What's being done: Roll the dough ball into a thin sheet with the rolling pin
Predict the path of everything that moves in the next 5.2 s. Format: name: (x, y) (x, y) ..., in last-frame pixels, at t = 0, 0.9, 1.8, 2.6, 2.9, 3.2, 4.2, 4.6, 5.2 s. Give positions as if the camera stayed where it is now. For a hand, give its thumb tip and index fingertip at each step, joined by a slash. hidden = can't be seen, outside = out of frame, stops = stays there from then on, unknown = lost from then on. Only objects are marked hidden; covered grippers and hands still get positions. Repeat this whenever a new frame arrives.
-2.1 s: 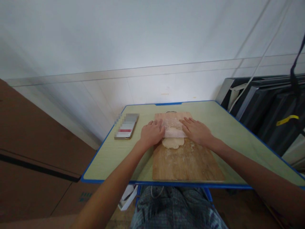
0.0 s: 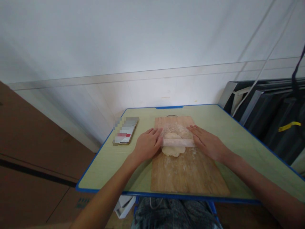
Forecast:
wooden rolling pin: (177, 142) (175, 143) (174, 140) (174, 145) (173, 139) (173, 143) (173, 141) (177, 124) (178, 124)
left hand: (161, 137)/(162, 130) (161, 136)/(162, 130) (160, 131)/(160, 129) (161, 135)/(161, 133) (161, 128)/(160, 131) (160, 132)/(159, 135) (160, 131)/(160, 130) (166, 148)/(172, 138) (171, 139)/(168, 125)
right hand: (193, 137)/(186, 129) (189, 140)/(184, 131) (188, 135)/(183, 129) (189, 142)/(185, 134) (186, 132)/(184, 127) (188, 141)/(184, 135) (186, 140)/(182, 135) (191, 135)/(194, 136) (193, 133)/(195, 134)

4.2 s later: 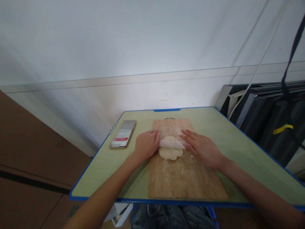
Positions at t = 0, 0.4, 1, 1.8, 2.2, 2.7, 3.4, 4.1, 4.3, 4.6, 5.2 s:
wooden rolling pin: (172, 144) (176, 127) (177, 127) (179, 125) (180, 125) (181, 125) (182, 149) (183, 155) (182, 154) (179, 146) (178, 143)
flattened pale dough: (171, 149) (171, 149) (172, 148) (181, 144) (180, 142) (181, 141) (183, 153) stops
left hand: (159, 134)/(158, 133) (165, 152)/(170, 141) (170, 142)/(167, 128) (189, 164)/(190, 145) (188, 153)/(189, 143) (185, 150)/(183, 146) (173, 154)/(175, 142) (174, 156)/(173, 144) (173, 154)/(171, 142) (172, 140)/(169, 135) (168, 134)/(164, 128)
right hand: (185, 143)/(181, 138) (190, 138)/(193, 139) (191, 136)/(194, 137) (193, 134)/(195, 136) (193, 135)/(196, 136) (193, 135)/(196, 136) (190, 154)/(194, 150) (193, 157)/(188, 142) (190, 152)/(184, 138) (185, 137)/(182, 130) (183, 132)/(179, 127)

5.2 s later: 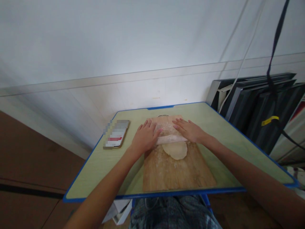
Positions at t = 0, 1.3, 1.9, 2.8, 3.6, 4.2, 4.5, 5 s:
wooden rolling pin: (171, 139) (169, 139) (170, 143) (170, 146) (170, 145) (170, 149) (170, 148) (170, 151)
left hand: (161, 131)/(157, 126) (160, 133)/(157, 132) (161, 136)/(159, 133) (159, 135)/(158, 138) (158, 134)/(158, 133) (157, 139)/(157, 134) (157, 138)/(156, 132) (156, 142)/(155, 135)
right hand: (175, 128)/(172, 123) (174, 128)/(173, 122) (180, 136)/(177, 130) (182, 145)/(179, 139) (183, 145)/(181, 138) (182, 153)/(181, 143) (181, 151)/(181, 141) (181, 158)/(181, 145)

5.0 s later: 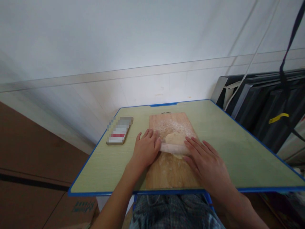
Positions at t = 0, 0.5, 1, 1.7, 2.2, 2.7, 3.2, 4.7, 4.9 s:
wooden rolling pin: (173, 149) (174, 152) (173, 154) (174, 152) (174, 159) (180, 143) (183, 148) (179, 143) (184, 147)
left hand: (159, 139)/(158, 132) (158, 141)/(157, 134) (158, 144)/(157, 137) (159, 142)/(159, 137) (153, 163)/(157, 156) (170, 156)/(167, 153) (176, 161)/(172, 146) (173, 148)/(164, 137) (183, 160)/(171, 141)
right hand: (185, 156)/(185, 143) (186, 166)/(185, 150) (186, 172)/(184, 153) (192, 162)/(184, 150) (197, 161)/(188, 155) (180, 123)/(176, 123) (186, 129)/(182, 123) (178, 124)/(176, 118) (184, 128)/(180, 122)

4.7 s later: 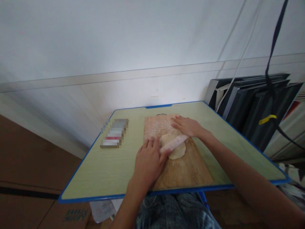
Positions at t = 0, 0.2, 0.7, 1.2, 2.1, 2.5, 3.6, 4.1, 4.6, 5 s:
wooden rolling pin: (173, 144) (178, 148) (178, 149) (175, 145) (174, 144) (179, 147) (177, 149) (176, 149) (176, 150) (173, 143)
left hand: (168, 150)/(159, 139) (177, 160)/(166, 142) (175, 160)/(165, 142) (169, 152)/(162, 139) (168, 146)/(161, 136) (172, 152)/(164, 140) (172, 152)/(164, 138) (170, 149)/(164, 139) (171, 152)/(165, 139) (168, 144)/(162, 135)
right hand: (173, 125)/(171, 120) (178, 130)/(175, 124) (180, 130)/(176, 125) (178, 129)/(175, 124) (181, 129)/(176, 124) (186, 134)/(180, 128) (187, 136)/(182, 130) (184, 135)/(180, 129) (184, 135)/(180, 127) (178, 129)/(176, 123)

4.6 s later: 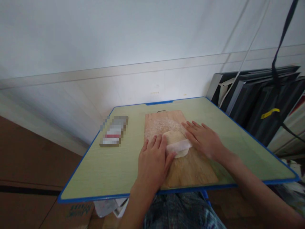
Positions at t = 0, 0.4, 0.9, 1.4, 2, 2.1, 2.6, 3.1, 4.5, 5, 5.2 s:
wooden rolling pin: (178, 147) (174, 140) (175, 142) (177, 145) (180, 149) (177, 146) (177, 148) (179, 146) (173, 142) stops
left hand: (172, 149)/(166, 137) (169, 141)/(163, 132) (168, 142)/(163, 130) (172, 149)/(162, 134) (174, 158)/(162, 138) (172, 152)/(161, 135) (173, 169)/(166, 147) (178, 171)/(177, 151) (179, 177)/(187, 156) (177, 176)/(188, 158) (179, 177)/(189, 159)
right hand: (186, 132)/(181, 123) (180, 126)/(178, 119) (183, 129)/(180, 122) (187, 133)/(182, 126) (190, 138)/(184, 131) (187, 134)/(182, 129) (179, 129)/(173, 122) (174, 127)/(168, 121) (155, 119)/(153, 116) (154, 120)/(154, 118) (161, 117)/(158, 114)

